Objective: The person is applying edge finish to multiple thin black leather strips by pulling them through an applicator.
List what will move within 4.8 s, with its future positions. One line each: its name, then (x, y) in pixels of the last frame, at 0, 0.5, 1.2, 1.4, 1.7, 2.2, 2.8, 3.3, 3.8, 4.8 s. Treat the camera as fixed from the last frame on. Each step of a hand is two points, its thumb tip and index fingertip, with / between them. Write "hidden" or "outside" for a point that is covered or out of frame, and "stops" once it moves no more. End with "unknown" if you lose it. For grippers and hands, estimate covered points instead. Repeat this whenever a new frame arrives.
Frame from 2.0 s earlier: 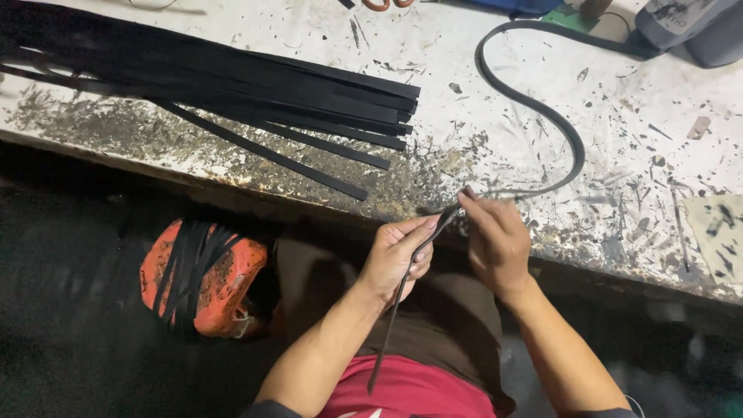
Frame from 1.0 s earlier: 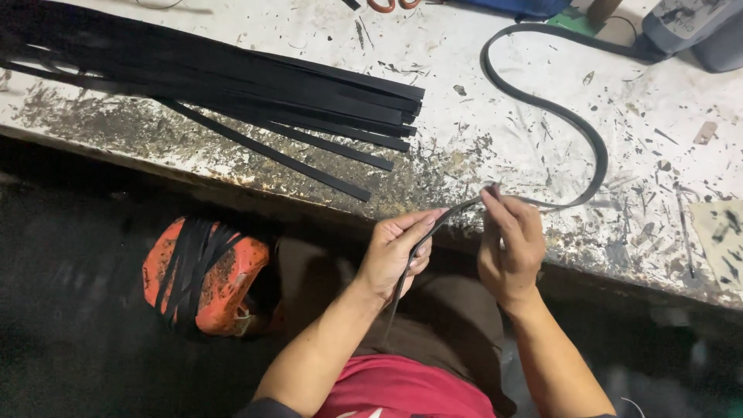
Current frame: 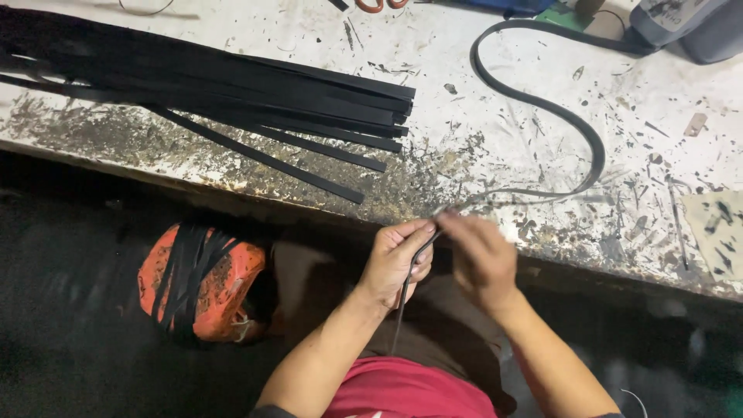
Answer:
long black leather strip: (586, 131) (586, 129) (591, 128) (590, 131) (591, 127) (595, 131) (598, 133) (594, 135) (600, 137) (603, 143)
small brown edge applicator: (446, 216) (483, 185) (474, 193) (468, 177) (485, 160) (425, 238) (449, 214) (463, 182) (444, 216) (463, 191)
left hand: (431, 227)/(443, 220) (435, 227)/(445, 218) (435, 221)/(445, 210) (437, 217)/(447, 202) (430, 232)/(438, 214) (427, 230)/(441, 217) (428, 226)/(443, 216) (433, 224)/(446, 206) (427, 228)/(441, 211) (436, 229)/(456, 219)
right hand: (457, 234)/(437, 222) (487, 218)/(464, 198) (470, 217)/(468, 190) (451, 210)/(458, 183) (468, 188)/(473, 165) (443, 248)/(430, 236) (460, 237)/(445, 217) (454, 209)/(457, 185) (446, 238)/(436, 223) (466, 213)/(455, 191)

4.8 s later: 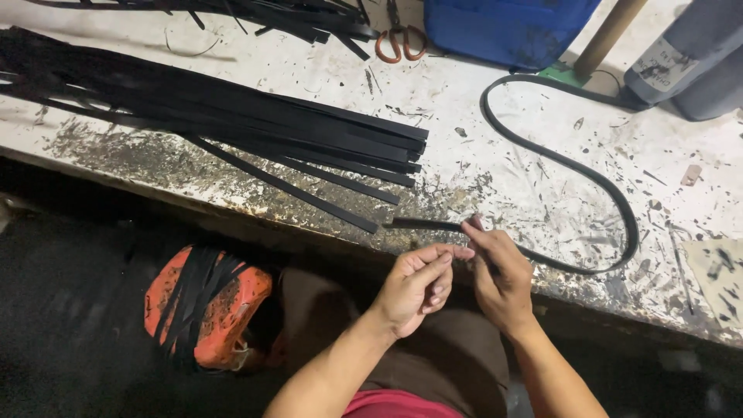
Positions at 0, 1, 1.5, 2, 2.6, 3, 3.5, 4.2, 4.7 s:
long black leather strip: (605, 183) (604, 180) (616, 192) (619, 189) (602, 182) (586, 177) (580, 171) (590, 179) (587, 181)
small brown edge applicator: (475, 223) (486, 203) (462, 215) (465, 199) (468, 181) (456, 180) (457, 218) (463, 223) (429, 262)
left hand: (449, 258)/(468, 250) (399, 225)/(403, 221) (401, 256)/(409, 240) (421, 283)/(432, 268) (416, 260)/(425, 234) (420, 257)/(428, 246) (426, 235)/(436, 230) (437, 239)/(442, 242) (437, 239)/(444, 241)
right hand: (478, 244)/(468, 223) (477, 231)/(473, 204) (454, 260)/(446, 230) unknown

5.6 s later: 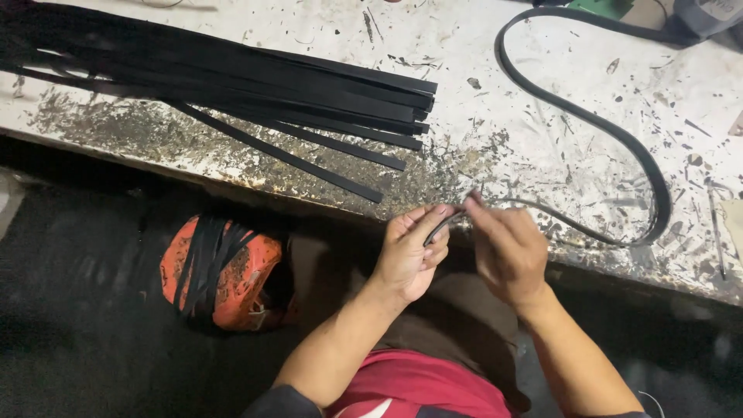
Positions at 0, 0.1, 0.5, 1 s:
small brown edge applicator: (475, 199) (431, 237) (462, 205) (491, 188)
left hand: (447, 206)/(458, 207) (450, 202)/(460, 204) (445, 207)/(453, 212) (421, 221)/(435, 222)
right hand: (472, 227)/(457, 212) (449, 252)/(433, 238) (465, 230)/(449, 217) (496, 216)/(484, 199)

